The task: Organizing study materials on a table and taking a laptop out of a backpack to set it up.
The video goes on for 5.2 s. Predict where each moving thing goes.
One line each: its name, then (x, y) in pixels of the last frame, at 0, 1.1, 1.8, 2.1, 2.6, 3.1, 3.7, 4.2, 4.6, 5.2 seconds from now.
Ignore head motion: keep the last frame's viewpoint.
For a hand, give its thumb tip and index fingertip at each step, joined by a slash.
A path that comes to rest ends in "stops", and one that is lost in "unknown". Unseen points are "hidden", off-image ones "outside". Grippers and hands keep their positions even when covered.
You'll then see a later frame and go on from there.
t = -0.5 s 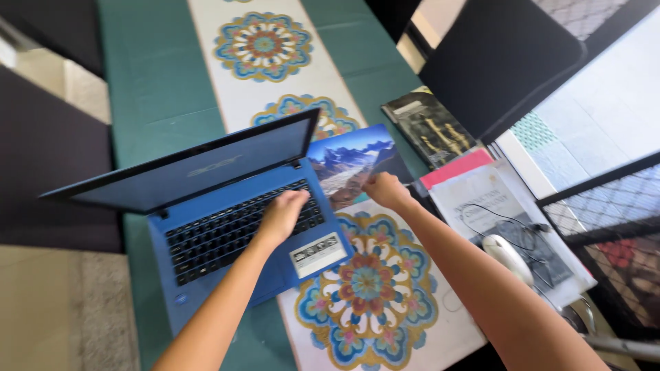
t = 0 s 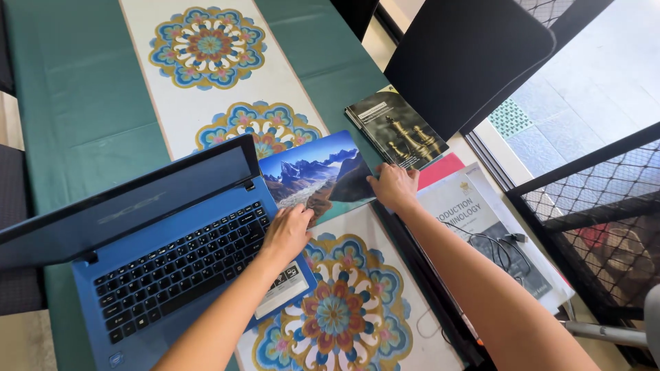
blue Acer laptop: (177, 258) (194, 253) (200, 261) (201, 264) (200, 261) (203, 260) (204, 260) (202, 256) (200, 254) (183, 265)
left hand: (308, 232)/(311, 214) (135, 288)/(100, 279) (108, 324)/(104, 320) (106, 327)/(108, 323) (108, 326)/(110, 313) (109, 329)/(112, 311) (113, 325)/(110, 308) (105, 309)/(106, 287) (107, 306)/(105, 283) (24, 289)/(66, 272)
right hand: (368, 178)/(377, 170) (291, 198)/(295, 203) (281, 192)/(289, 197) (280, 189)/(291, 198) (281, 191)/(289, 193) (287, 186)/(290, 192) (282, 200)/(292, 197) (284, 204)/(300, 207) (285, 207)/(297, 202) (303, 174)/(298, 184)

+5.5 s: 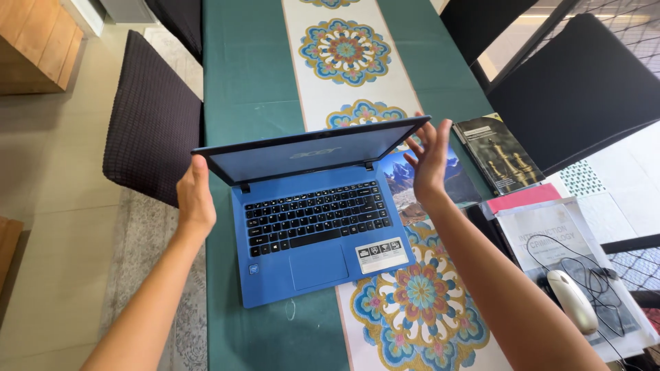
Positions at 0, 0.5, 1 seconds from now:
left hand: (199, 161)/(212, 154) (192, 158)/(216, 173) (273, 215)/(263, 204)
right hand: (448, 125)/(421, 115) (386, 223)/(392, 203) (383, 215)/(404, 200)

